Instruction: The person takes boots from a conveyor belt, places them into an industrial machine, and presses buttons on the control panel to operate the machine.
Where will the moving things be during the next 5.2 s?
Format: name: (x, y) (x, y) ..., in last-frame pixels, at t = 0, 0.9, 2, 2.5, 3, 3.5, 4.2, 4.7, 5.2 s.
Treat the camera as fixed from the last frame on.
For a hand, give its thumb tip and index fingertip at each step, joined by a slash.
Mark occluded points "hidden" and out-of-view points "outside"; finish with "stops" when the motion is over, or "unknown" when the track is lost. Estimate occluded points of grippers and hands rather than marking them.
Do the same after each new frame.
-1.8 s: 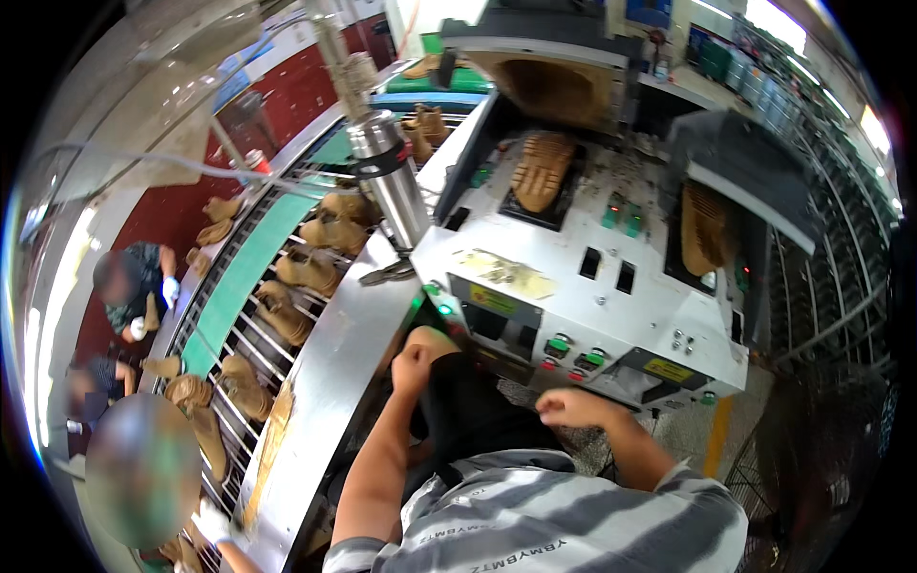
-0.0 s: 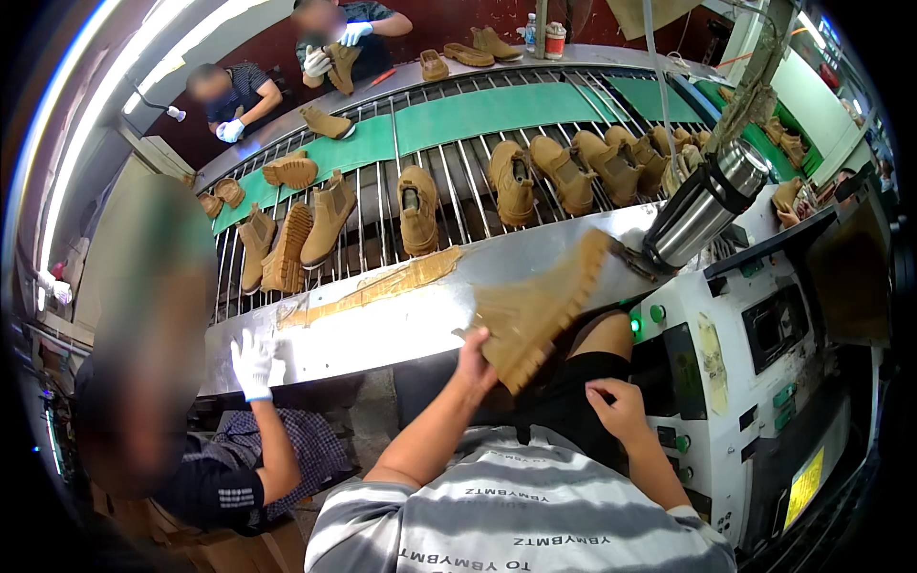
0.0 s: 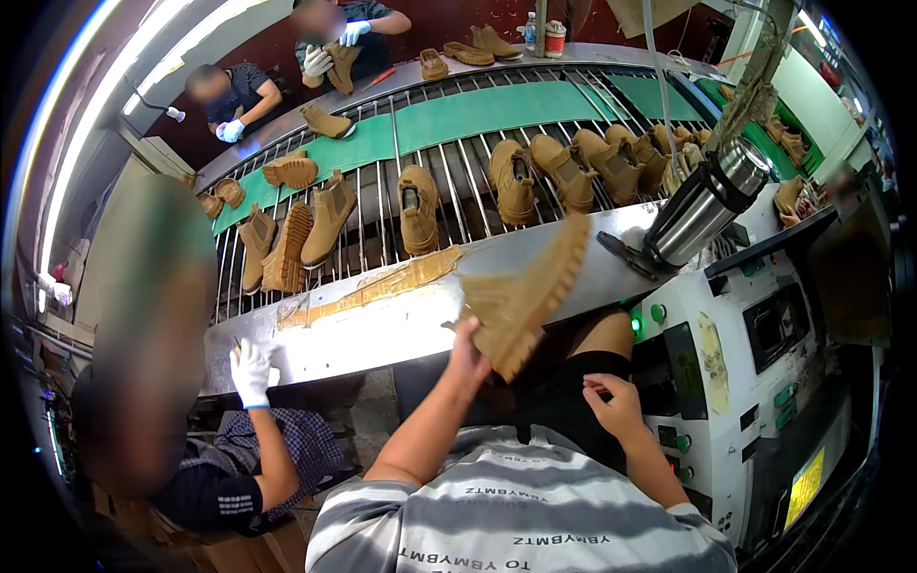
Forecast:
tan ankle boot: (526, 298) (462, 185) (475, 187) stops
tan ankle boot: (288, 249) (288, 249) (288, 249) (291, 256) (318, 239) (331, 279) (672, 340) (809, 321) (785, 315)
left hand: (476, 319)/(494, 300) (470, 220)/(456, 203) (358, 307)/(357, 301) (279, 267)/(291, 270) (322, 244)/(310, 246) (311, 306)/(321, 292) (563, 394)/(577, 368) (428, 297)/(432, 298) (427, 297)/(430, 300)
right hand: (587, 393)/(588, 382) (563, 347)/(565, 347) (475, 310)/(482, 310) (469, 313)/(476, 315) (467, 314)/(474, 316) (437, 311)/(452, 289) (686, 374)/(708, 333) (824, 302)/(845, 318) (791, 296)/(813, 313)

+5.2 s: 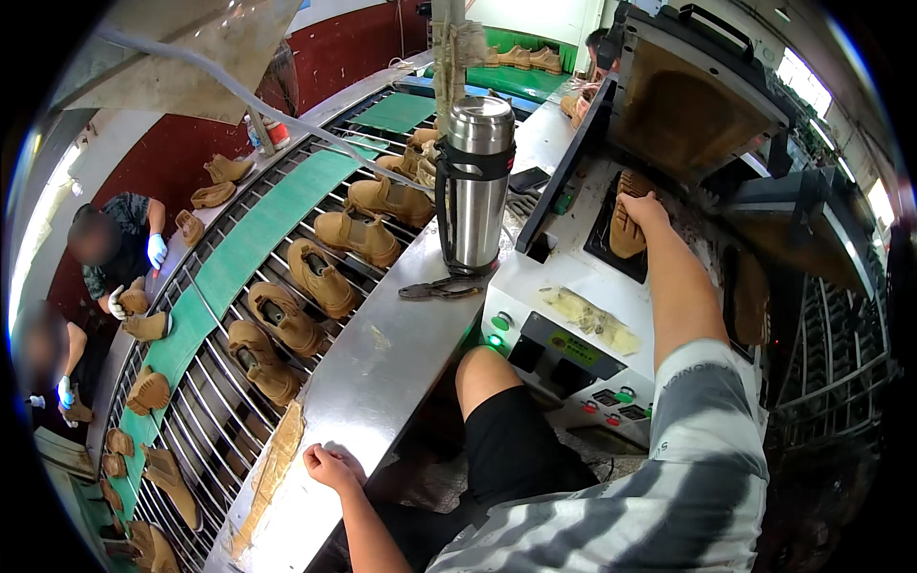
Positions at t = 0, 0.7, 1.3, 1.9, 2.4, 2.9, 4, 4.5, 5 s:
tan ankle boot: (749, 298) (749, 298) (749, 298) (749, 298) (749, 298) (750, 294) (639, 339) (235, 461) (250, 409)
left hand: (315, 445)/(319, 446) (317, 445)/(321, 446) (318, 444)/(322, 445) (319, 445)/(325, 448) (361, 417)/(358, 413) (468, 339)/(479, 335) (499, 469)/(503, 397) (242, 491)/(230, 472) (265, 412)/(231, 407)
right hand: (622, 198)/(654, 190) (612, 219)/(626, 211) (610, 221)/(624, 219) (611, 219)/(628, 214) (623, 254)/(634, 227) (748, 309)/(774, 298) (629, 408)/(631, 356) (450, 517)/(434, 499) (419, 465)/(412, 452)

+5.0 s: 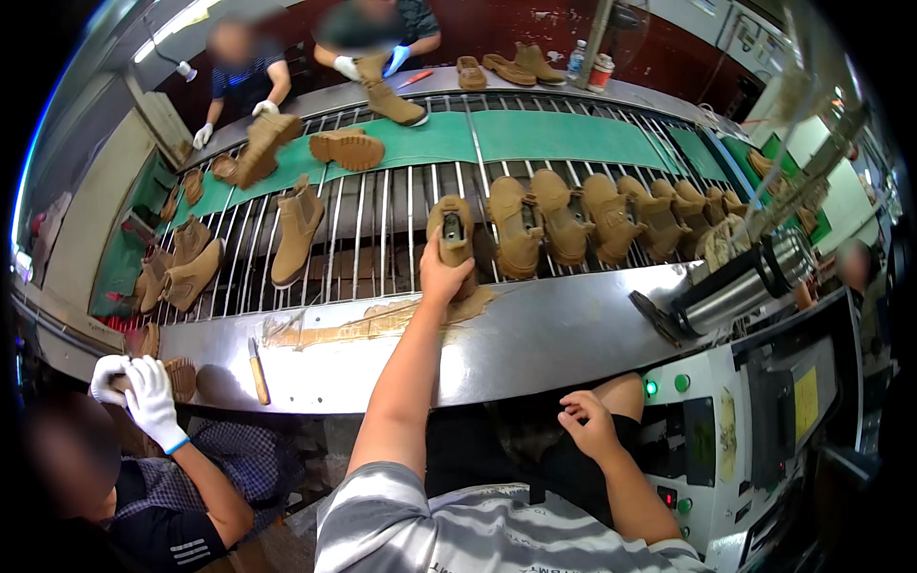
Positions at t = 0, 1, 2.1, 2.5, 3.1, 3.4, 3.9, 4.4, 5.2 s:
tan ankle boot: (451, 244) (467, 224) stops
tan ankle boot: (264, 148) (360, 118) (689, 538) (735, 555) outside outside (779, 567) (783, 526) (788, 538)
left hand: (470, 260)/(441, 227) (366, 195)/(347, 165) (577, 430)/(582, 429) (573, 496)/(586, 487) (637, 526)/(674, 473) (658, 537)/(695, 511) (624, 472)/(616, 469) (626, 471)/(618, 468) (660, 534)/(653, 536)
right hand: (561, 415)/(565, 401) (524, 342)/(527, 317) (640, 469)/(610, 450) (669, 494)/(674, 432) (687, 544)/(736, 479) outside/(740, 518) outside/(790, 570) (786, 517)/(796, 520) outside

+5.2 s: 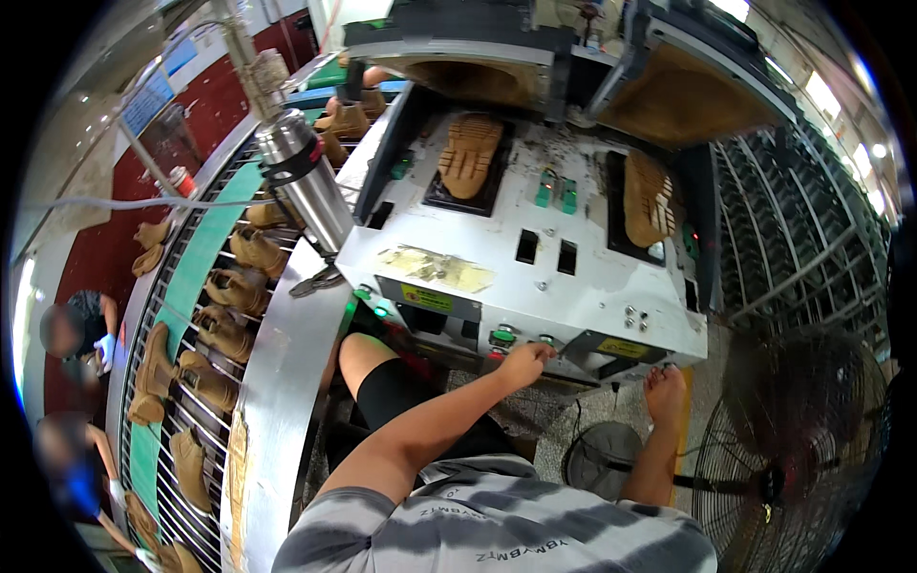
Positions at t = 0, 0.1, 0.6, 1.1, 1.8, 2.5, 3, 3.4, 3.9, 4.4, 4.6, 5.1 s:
tan ankle boot: (467, 155) (467, 155) (470, 151) (505, 138) (243, 397) (193, 405) (199, 398) stops
tan ankle boot: (155, 364) (155, 364) (155, 364) (155, 364) (155, 364) (155, 364) (155, 364) (158, 367) (142, 340) (198, 440) (296, 430) (327, 396)
left hand: (547, 351)/(549, 357) (530, 352)/(535, 359) (298, 412)/(305, 413) (306, 425)/(309, 427) (240, 461)/(245, 414) (207, 410)/(196, 421) (147, 370)/(135, 371) (163, 330)/(154, 320) (141, 339)/(126, 333) (106, 424)/(123, 394) (225, 421)/(237, 402) (307, 492)/(319, 491)
right hand: (671, 367)/(666, 371) (656, 372)/(651, 378) (455, 170)/(486, 144) (483, 105)/(504, 111) (325, 401)/(305, 367) (375, 382)/(375, 381) (372, 377)/(369, 376) (377, 378)/(378, 376) (383, 378)/(385, 378) (268, 410)/(252, 433) (312, 406)/(278, 441) (369, 383)/(334, 380)

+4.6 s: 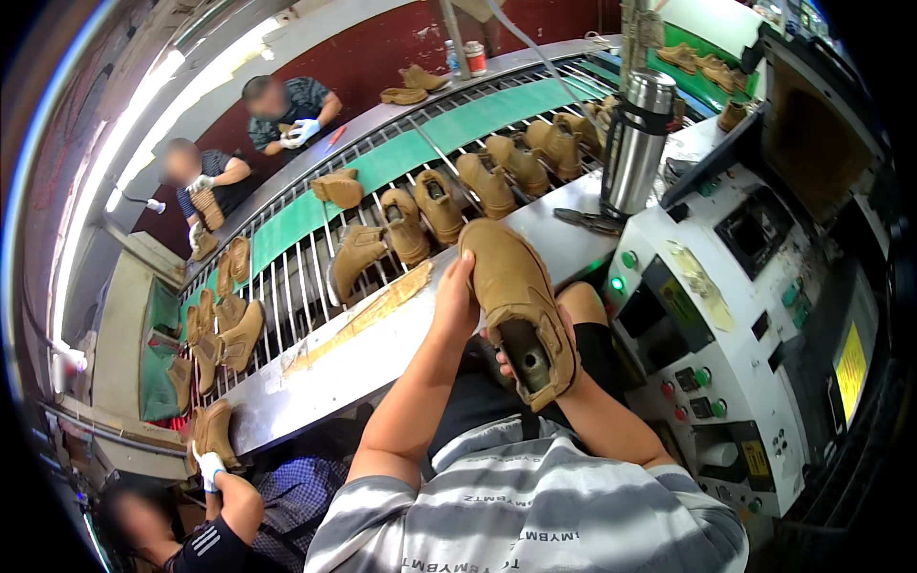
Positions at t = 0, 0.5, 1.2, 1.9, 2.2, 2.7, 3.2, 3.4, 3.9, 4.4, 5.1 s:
tan ankle boot: (517, 308) (589, 301) (596, 292) (657, 249) (572, 248) (458, 257) (480, 246) (514, 270) (611, 297) (773, 216) (760, 227)
left hand: (471, 252)/(488, 248) (522, 359)/(527, 366) (573, 331)/(584, 300) (635, 278)/(643, 261) (590, 254)/(601, 251) (498, 257)/(512, 254) (483, 274)/(483, 268) (491, 300)/(512, 292) (568, 329)/(576, 308) (526, 323)/(530, 330) (492, 312)/(494, 319)
right hand: (560, 300)/(504, 303) (635, 317)/(595, 295) (616, 345)/(645, 263) (669, 288)/(703, 232) (732, 209)/(737, 208) (771, 232)/(781, 230) (670, 253)/(670, 231) (584, 284)/(587, 257) (632, 316)/(655, 269) (780, 205)/(806, 198) (755, 209)/(783, 216)

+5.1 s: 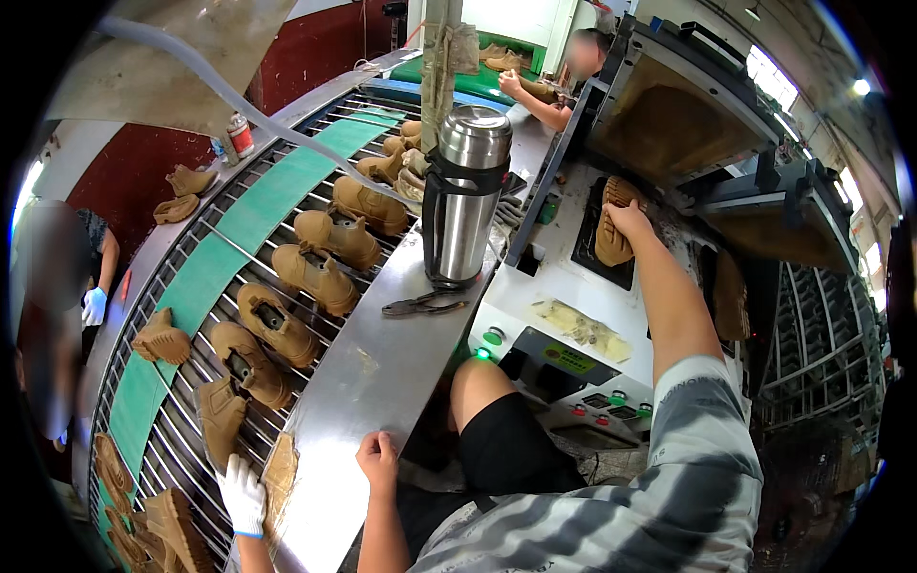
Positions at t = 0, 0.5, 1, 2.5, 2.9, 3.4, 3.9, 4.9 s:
tan ankle boot: (731, 295) (731, 295) (732, 296) (361, 440) (195, 452) (210, 439) stops
tan ankle boot: (160, 338) (160, 338) (160, 338) (160, 338) (160, 338) (160, 338) (155, 336) (315, 478)
left hand: (381, 432)/(387, 437) (439, 395)/(434, 380) (444, 373)/(445, 366) (344, 510)/(344, 464) (195, 462)/(190, 459) (240, 432)/(203, 440) (184, 316)/(157, 348) (299, 558)/(302, 517)
right hand: (607, 206)/(636, 199) (617, 322)/(625, 304) (733, 325)/(750, 316) (520, 484)/(507, 456) (415, 467)/(412, 456) (346, 413)/(347, 412) (350, 424)/(349, 422) (384, 426)/(356, 432)

